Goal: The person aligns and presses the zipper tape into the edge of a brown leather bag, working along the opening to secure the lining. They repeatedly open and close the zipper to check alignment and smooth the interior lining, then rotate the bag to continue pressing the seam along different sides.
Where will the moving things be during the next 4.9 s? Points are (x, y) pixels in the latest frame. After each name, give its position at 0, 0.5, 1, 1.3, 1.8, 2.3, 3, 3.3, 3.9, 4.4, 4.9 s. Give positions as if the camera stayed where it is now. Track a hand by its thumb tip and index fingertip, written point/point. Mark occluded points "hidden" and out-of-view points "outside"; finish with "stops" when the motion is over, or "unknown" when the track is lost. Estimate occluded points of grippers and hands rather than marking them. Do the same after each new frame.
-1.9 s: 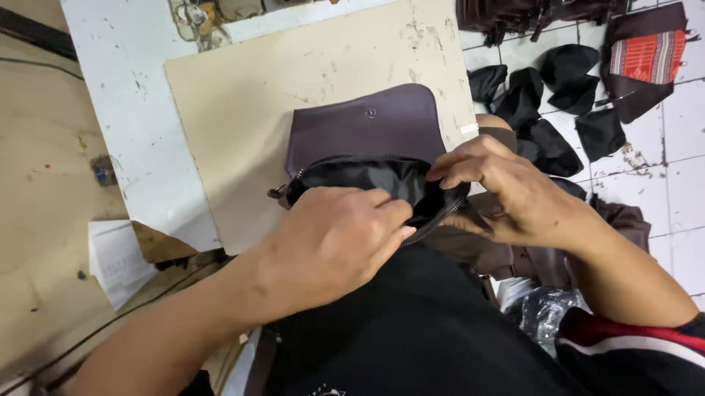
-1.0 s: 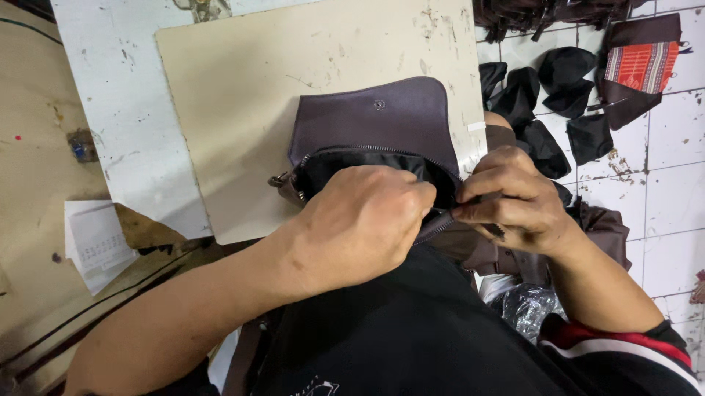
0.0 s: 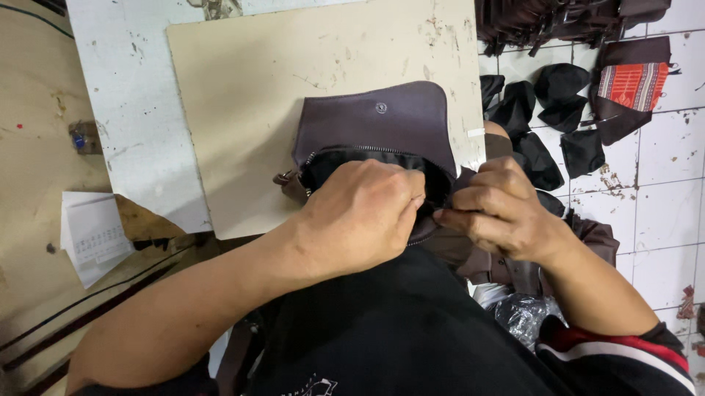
left hand: (410, 196)/(393, 211) (405, 198)/(401, 213) (400, 185)/(389, 207) (404, 199)/(383, 216) (419, 211)/(432, 195) (428, 220)/(435, 198) (423, 216)/(432, 206) (422, 221)/(425, 202) (422, 253)/(408, 239) (414, 227)/(393, 234) (383, 219)/(376, 244)
right hand: (449, 220)/(440, 214) (452, 216)/(462, 204) (466, 224)/(455, 205) (457, 218)/(480, 179) (466, 195)/(452, 170) (457, 192)/(446, 179) (470, 242)/(442, 204) (467, 218)/(447, 203) (469, 217)/(450, 207) (469, 222)/(445, 208) (456, 228)/(439, 207)

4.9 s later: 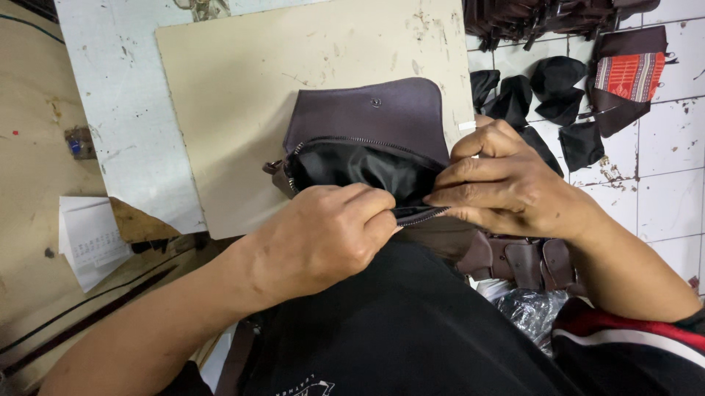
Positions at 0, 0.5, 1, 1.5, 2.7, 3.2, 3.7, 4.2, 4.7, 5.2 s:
brown leather zip bag with flap: (369, 157) (367, 154) (371, 149) (368, 149) (363, 153) (351, 154) (346, 158) (345, 160) (365, 164) (360, 166)
left hand: (373, 212)/(366, 236) (388, 209)/(355, 232) (374, 203)/(356, 203) (368, 199)/(359, 191) (349, 202)/(328, 199) (332, 187)/(313, 198) (335, 202)/(314, 204) (338, 208)/(330, 204) (344, 221)/(329, 230) (330, 214)/(334, 227)
right hand: (446, 219)/(428, 199) (440, 212)/(420, 189) (441, 194)/(423, 183) (432, 197)/(417, 189) (391, 200)/(383, 191) (377, 206)/(359, 184) (376, 208)/(367, 193) (361, 221)/(351, 200) (396, 244)/(375, 228) (393, 226)/(384, 224)

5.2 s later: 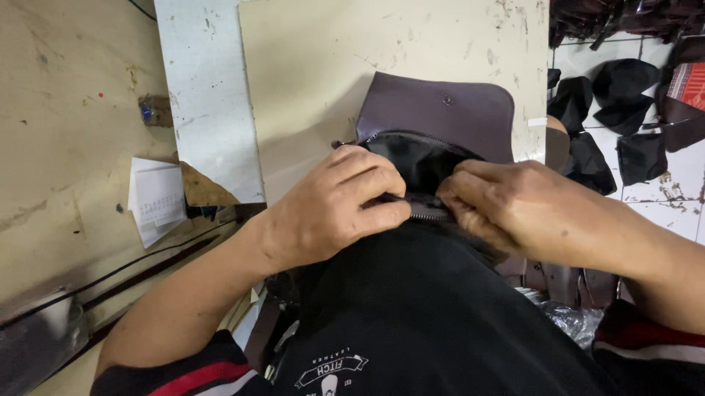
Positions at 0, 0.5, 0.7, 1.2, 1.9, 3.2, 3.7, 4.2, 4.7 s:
brown leather zip bag with flap: (432, 152) (439, 151) (433, 151) (431, 155) (436, 152) (442, 157) (441, 157) (441, 161) (453, 126)
left hand: (398, 196)/(401, 210) (413, 188)/(425, 209) (414, 203)/(422, 212) (394, 201)/(398, 191) (412, 176)/(414, 179) (430, 205)/(435, 213) (425, 203)/(438, 210) (450, 212)/(443, 222) (413, 180)/(398, 195)
right hand: (456, 216)/(447, 213) (471, 216)/(456, 210) (468, 185)/(452, 172) (472, 208)/(458, 193) (490, 192)/(466, 191) (516, 222)/(491, 212) (508, 236)/(495, 217) (472, 222)/(465, 211) (514, 170)/(510, 187)

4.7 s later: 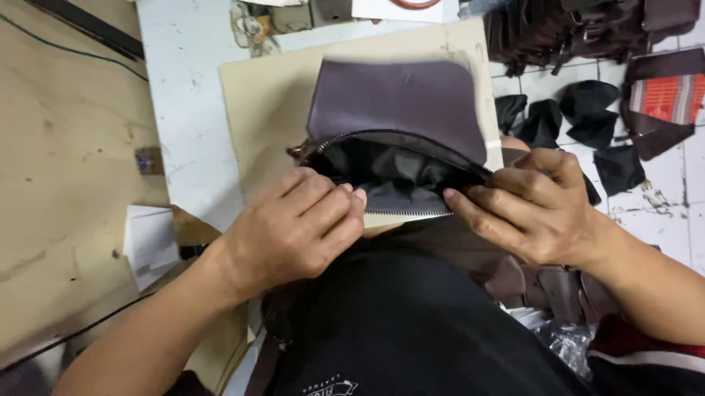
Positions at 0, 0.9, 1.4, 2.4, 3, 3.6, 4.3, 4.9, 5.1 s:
brown leather zip bag with flap: (394, 145) (370, 147) (361, 133) (360, 123) (367, 117) (376, 114) (380, 117) (379, 124) (390, 119)
left hand: (362, 193)/(351, 208) (358, 204)/(358, 213) (353, 171)/(373, 171) (385, 147)/(378, 154) (406, 156)/(421, 157) (421, 154)/(431, 154) (426, 160)/(427, 177) (441, 177)/(436, 191) (427, 182)/(419, 163)
right hand: (456, 179)/(453, 194) (426, 207)/(419, 188) (415, 176)/(404, 166) (418, 142)/(406, 137) (444, 141)/(446, 135) (457, 152)/(448, 146) (451, 172)/(482, 161) (459, 133)/(470, 144) (452, 147)/(443, 140)

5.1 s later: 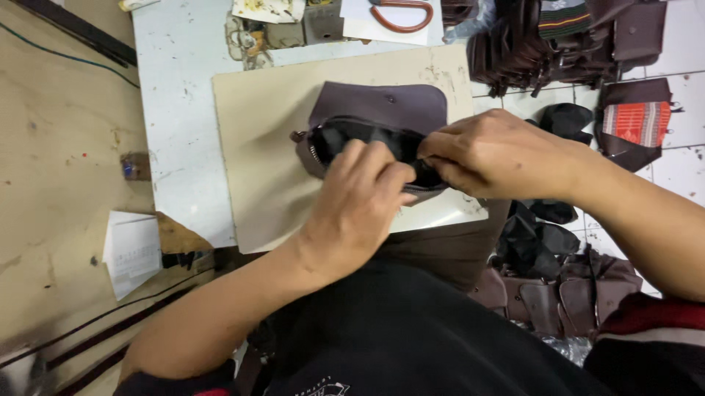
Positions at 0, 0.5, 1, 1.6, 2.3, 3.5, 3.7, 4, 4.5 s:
brown leather zip bag with flap: (379, 137) (377, 142) (371, 149) (374, 149) (375, 146) (382, 145) stops
left hand: (413, 197)/(406, 178) (385, 184)/(380, 193) (345, 187)/(339, 173) (364, 194)/(366, 176) (384, 200)/(386, 185) (394, 187)/(395, 197) (389, 184)/(394, 197) stops
right hand: (436, 165)/(428, 158) (407, 180)/(422, 180) (416, 167)/(408, 160) (433, 179)/(407, 177) (434, 196)/(411, 187) (446, 201)/(424, 195) (453, 200)/(437, 191) (454, 204)/(437, 192) (438, 215)/(436, 195)

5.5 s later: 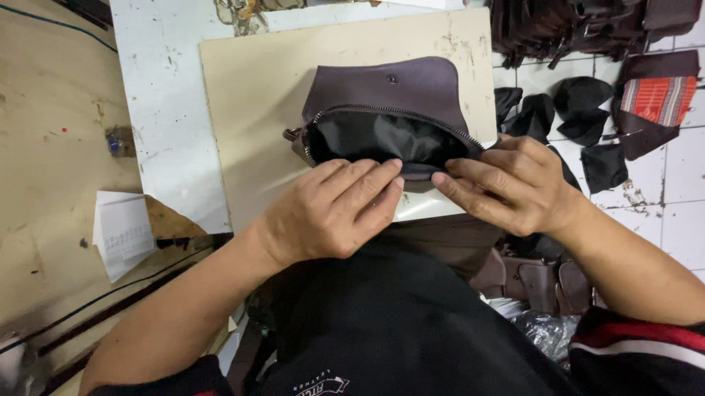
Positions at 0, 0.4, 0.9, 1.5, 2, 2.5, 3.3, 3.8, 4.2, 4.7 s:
brown leather zip bag with flap: (386, 128) (383, 118) (389, 113) (384, 117) (382, 126) (373, 122) (397, 108) (383, 183) (375, 174) (372, 168)
left hand: (398, 190)/(397, 187) (378, 155)/(385, 155) (363, 147)/(372, 149) (357, 154)/(368, 160) (335, 140)/(349, 143) (362, 154)/(359, 125) (418, 120)/(341, 101) (373, 112)/(380, 80) (319, 143)/(305, 136) (318, 182)/(319, 158)
right hand: (441, 174)/(442, 181) (463, 145)/(456, 140) (456, 145)/(477, 139) (460, 144)/(448, 137) (455, 140)/(426, 132) (363, 149)/(359, 131) (391, 171)/(424, 183) (384, 183)/(375, 174) (366, 173)/(356, 158) (351, 156)/(336, 155)

